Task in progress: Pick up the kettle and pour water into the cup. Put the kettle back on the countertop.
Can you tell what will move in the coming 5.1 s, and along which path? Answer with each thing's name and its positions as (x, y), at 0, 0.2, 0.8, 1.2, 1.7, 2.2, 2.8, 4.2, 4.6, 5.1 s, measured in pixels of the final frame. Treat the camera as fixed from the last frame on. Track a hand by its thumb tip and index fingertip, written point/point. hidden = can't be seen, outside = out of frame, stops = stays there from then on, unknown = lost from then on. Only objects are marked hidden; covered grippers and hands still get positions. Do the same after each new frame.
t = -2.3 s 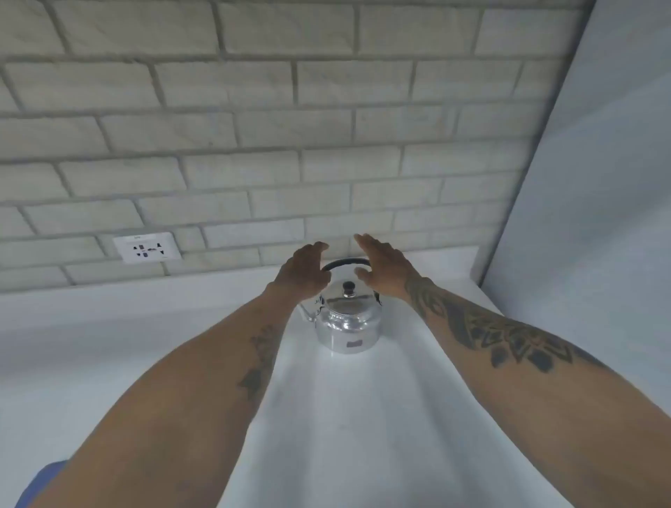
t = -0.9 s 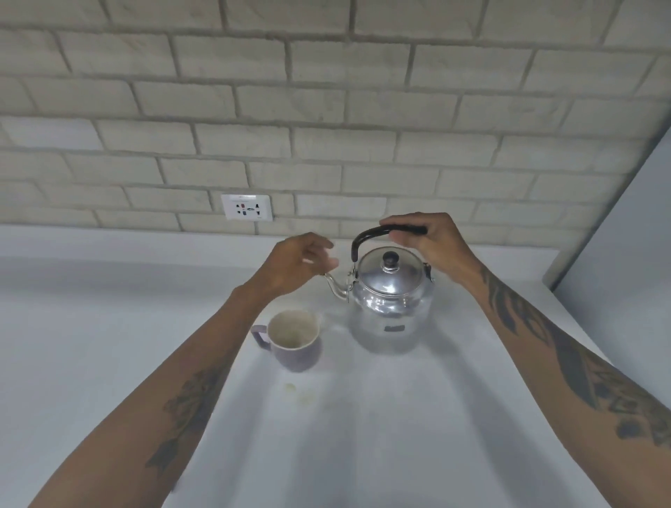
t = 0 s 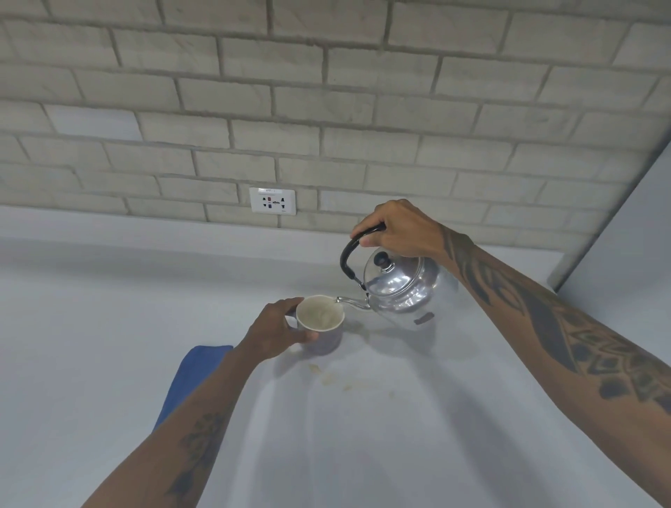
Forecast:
silver kettle with black handle: (402, 287) (401, 283) (405, 279) (405, 274) (408, 271) (409, 268) (411, 264) (440, 259) (462, 271) (445, 285)
left hand: (318, 337)/(315, 308) (318, 337)/(315, 307) (318, 337)/(316, 308) (319, 337)/(316, 307) (318, 337)/(316, 308) (319, 337)/(319, 308) (319, 337)/(317, 307) (437, 199)/(438, 195) (462, 219)/(461, 215) (446, 241)/(443, 238)
right hand: (361, 239)/(351, 234) (358, 239)/(348, 234) (358, 235)/(348, 232) (356, 232)/(347, 230) (356, 231)/(348, 228) (356, 227)/(347, 226) (358, 222)/(349, 223) (457, 197)/(456, 192) (483, 217)/(482, 217) (464, 243)/(462, 242)

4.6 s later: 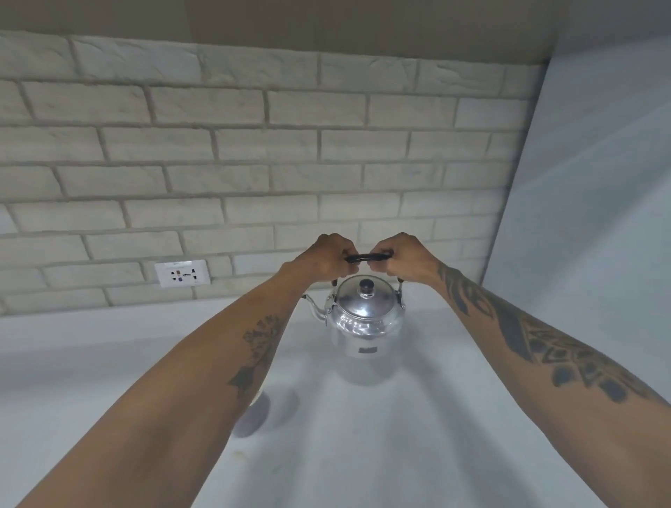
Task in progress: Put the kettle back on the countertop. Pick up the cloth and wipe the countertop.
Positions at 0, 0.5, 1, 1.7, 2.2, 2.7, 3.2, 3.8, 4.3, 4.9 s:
silver kettle with black handle: (366, 318) (362, 331) (357, 336) stops
folded blue cloth: (82, 500) (82, 500) (82, 500) (82, 500) (82, 500) (82, 500) outside (160, 503) (348, 473) (352, 462)
left hand: (355, 270)/(355, 266) (354, 288)/(351, 285) (349, 297)/(348, 296) (320, 293)/(323, 281) (198, 352)/(198, 338) outside outside outside outside (136, 498)/(149, 476)
right hand: (372, 266)/(371, 266) (370, 288)/(368, 288) (367, 295)/(369, 296) (346, 290)/(344, 273) (214, 342)/(212, 322) (75, 484)/(73, 472) (103, 490)/(114, 468) (147, 472)/(151, 463) (351, 429)/(346, 417) (337, 459)/(347, 429)

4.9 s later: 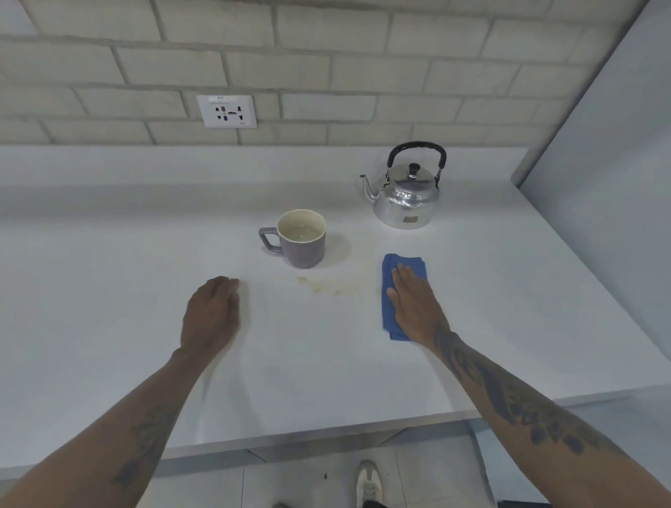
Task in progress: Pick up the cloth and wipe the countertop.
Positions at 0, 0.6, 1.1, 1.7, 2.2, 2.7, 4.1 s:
folded blue cloth: (399, 295) (357, 329) (348, 285) (286, 330) (301, 313) (378, 261) (377, 280)
left hand: (229, 299)/(234, 286) (227, 302)/(229, 289) (227, 302)/(230, 288) (224, 303)/(225, 289) (226, 301)/(228, 288) (227, 300)/(230, 287) (387, 300)/(354, 288)
right hand: (393, 289)/(399, 270) (357, 329)/(351, 298) (339, 278)/(346, 256) (271, 328)/(279, 301) (292, 307)/(296, 282) (372, 250)/(376, 240) (383, 254)/(385, 253)

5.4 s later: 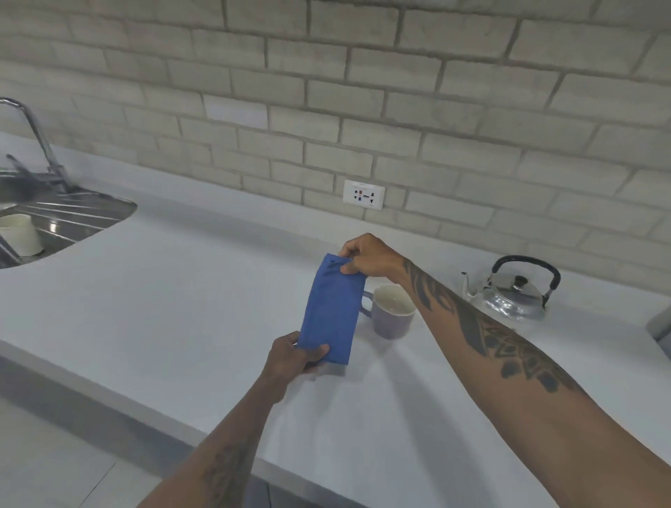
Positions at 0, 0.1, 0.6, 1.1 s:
folded blue cloth: (332, 310) (311, 309) (284, 325) (281, 334)
left hand: (330, 352)/(320, 348) (309, 351)/(296, 351) (273, 354)/(258, 352) (272, 359)/(243, 345)
right hand: (348, 272)/(341, 269) (329, 271)/(322, 268) (306, 290)/(295, 288) (301, 301)/(295, 299)

